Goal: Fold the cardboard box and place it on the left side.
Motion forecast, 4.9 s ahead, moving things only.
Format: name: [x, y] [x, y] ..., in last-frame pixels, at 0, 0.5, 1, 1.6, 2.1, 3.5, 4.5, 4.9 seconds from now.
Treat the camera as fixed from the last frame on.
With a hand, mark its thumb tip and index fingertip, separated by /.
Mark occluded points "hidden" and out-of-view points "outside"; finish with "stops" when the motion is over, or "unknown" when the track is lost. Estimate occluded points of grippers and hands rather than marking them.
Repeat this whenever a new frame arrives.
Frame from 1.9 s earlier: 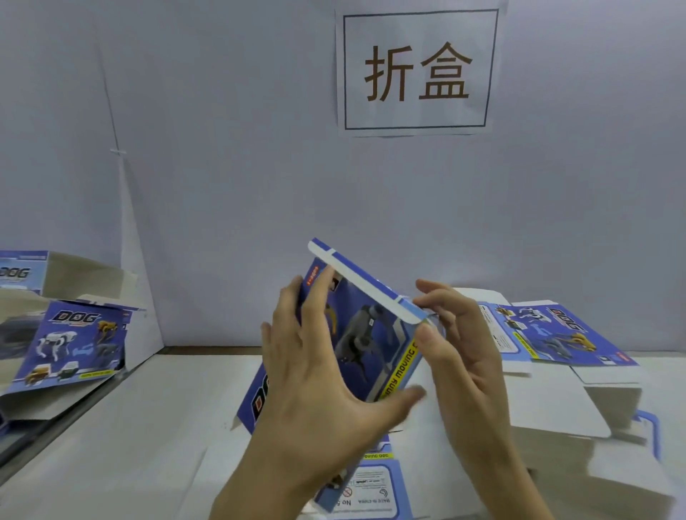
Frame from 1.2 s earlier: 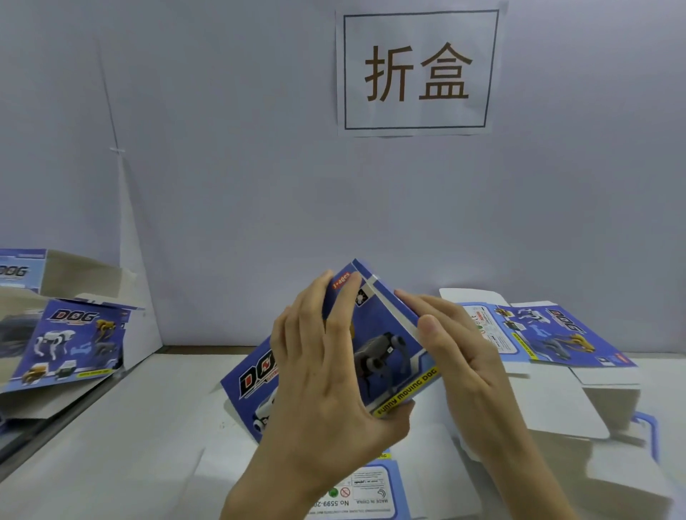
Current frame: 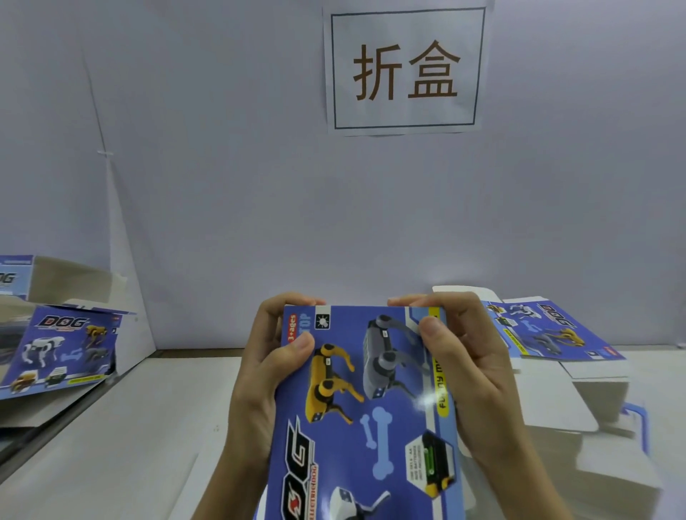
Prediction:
blue robot dog toy box: [367, 418] [374, 419] [274, 364] [378, 317] [375, 350] [315, 309] [342, 280] [340, 268]
left hand: [328, 328]/[312, 313] [339, 353]/[324, 319] [193, 322]/[189, 320] [329, 330]/[329, 309] [298, 353]/[318, 337] [269, 318]/[277, 307] [388, 367]/[358, 315] [383, 350]/[343, 309]
right hand: [427, 319]/[414, 309] [432, 321]/[409, 312] [362, 412]/[341, 346] [433, 316]/[423, 313] [438, 324]/[410, 320] [474, 305]/[449, 297] [463, 317]/[449, 310] [446, 325]/[433, 317]

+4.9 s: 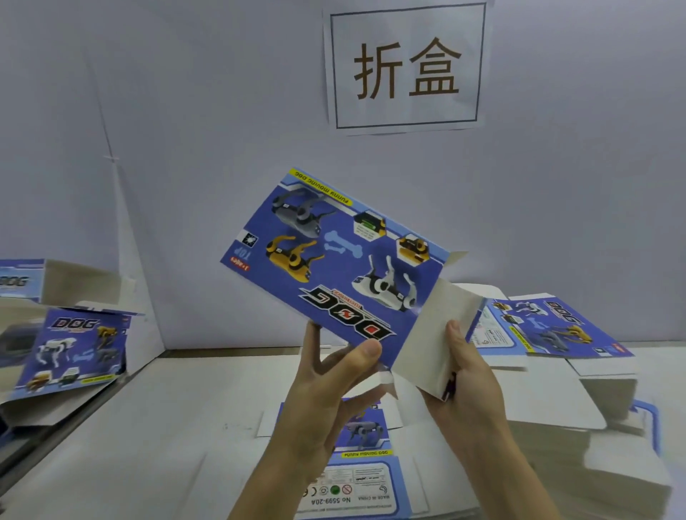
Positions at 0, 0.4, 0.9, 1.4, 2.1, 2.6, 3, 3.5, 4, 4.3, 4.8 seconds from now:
blue robot dog toy box: [343, 268] [151, 260] [21, 230] stops
blue robot dog toy box: [348, 461] [348, 461] [348, 461] [330, 455] [349, 347] [349, 358] [345, 332] [335, 349] [340, 378] [335, 389] [320, 356]
left hand: [387, 349]/[347, 308] [153, 300]/[139, 306] [223, 335]/[228, 316] [368, 503]/[373, 458] [278, 308]/[296, 301] [294, 318]/[280, 299] [378, 338]/[372, 323] [302, 337]/[301, 313] [331, 379]/[327, 335] [338, 429]/[341, 376] [317, 372]/[314, 326]
right hand: [450, 324]/[437, 315] [378, 359]/[366, 362] [383, 375]/[366, 384] [399, 371]/[383, 375] [410, 314]/[422, 279] [402, 333]/[417, 303] [392, 359]/[347, 335] [346, 296]/[344, 245] [334, 339]/[352, 332] [343, 355]/[342, 352] [377, 262]/[381, 226]

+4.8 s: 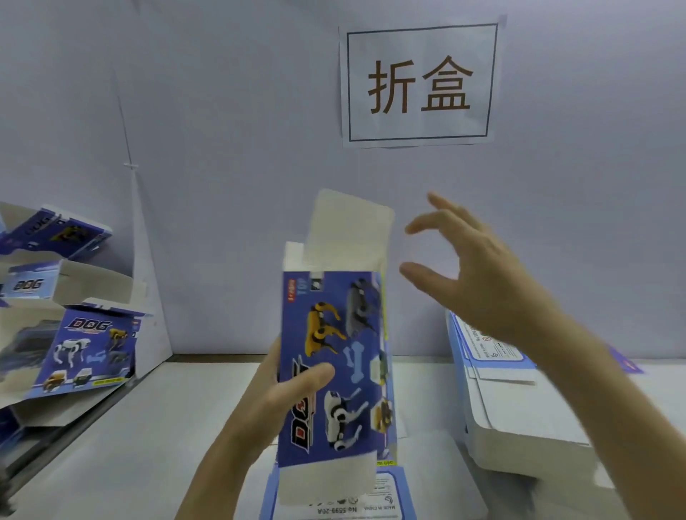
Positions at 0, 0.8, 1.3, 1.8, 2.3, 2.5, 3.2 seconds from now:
blue robot dog toy box: [334, 365] [362, 373] [384, 380] [377, 364] [408, 342] [426, 343] [412, 352]
left hand: [332, 380]/[327, 335] [306, 348]/[304, 342] [336, 376]/[327, 356] [374, 376]/[328, 315] [383, 413]/[347, 309] [390, 376]/[379, 328] [397, 422]/[371, 313]
right hand: [393, 274]/[396, 239] [412, 350]/[411, 374] [427, 360]/[421, 372] [394, 378]/[397, 349] [497, 327]/[441, 302] [492, 323]/[452, 298] [456, 304]/[434, 310]

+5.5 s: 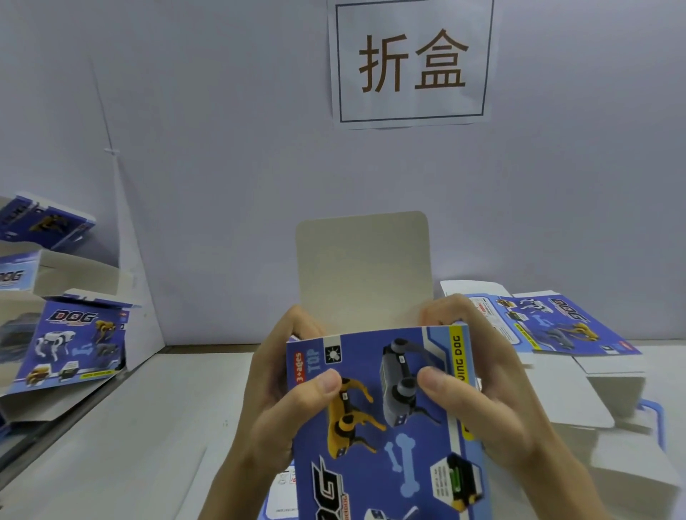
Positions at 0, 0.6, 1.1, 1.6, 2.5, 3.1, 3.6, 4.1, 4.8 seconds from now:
blue robot dog toy box: hidden hidden [375, 367] [345, 337] [380, 369] [379, 366] [368, 361] [370, 362] [350, 355]

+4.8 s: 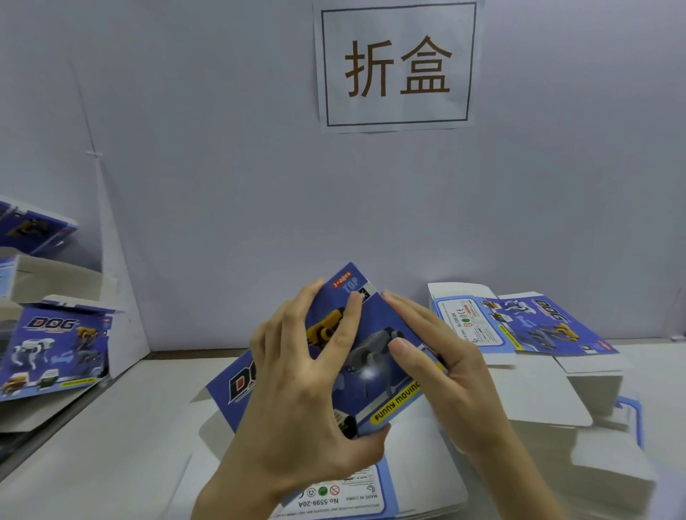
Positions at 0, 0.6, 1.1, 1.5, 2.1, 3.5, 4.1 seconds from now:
blue robot dog toy box: [332, 359] [367, 302] [314, 322] [359, 335] [357, 352] [358, 326] [327, 359]
left hand: [394, 426]/[352, 294] [362, 356]/[317, 275] [272, 323]/[248, 300] [337, 383]/[308, 290] [327, 349]/[310, 342] [399, 438]/[314, 291] [372, 422]/[329, 297]
right hand: [394, 343]/[381, 296] [415, 334]/[417, 297] [374, 373]/[369, 323] [422, 315]/[412, 296] [401, 348]/[400, 346] [414, 334]/[400, 329] [458, 310]/[469, 283]

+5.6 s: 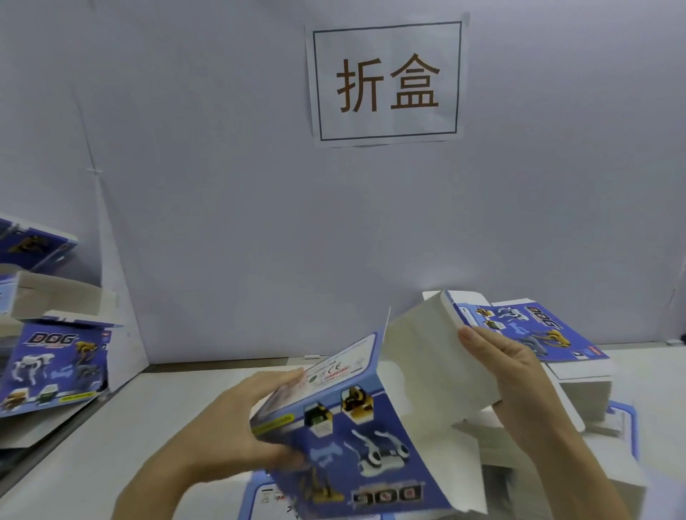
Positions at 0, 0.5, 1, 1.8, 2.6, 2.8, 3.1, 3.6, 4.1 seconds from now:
blue robot dog toy box: [364, 429] hidden hidden outside stops
blue robot dog toy box: [268, 499] [268, 499] [268, 499] [303, 491] [273, 314] [332, 325] [348, 325] [350, 327] [305, 311]

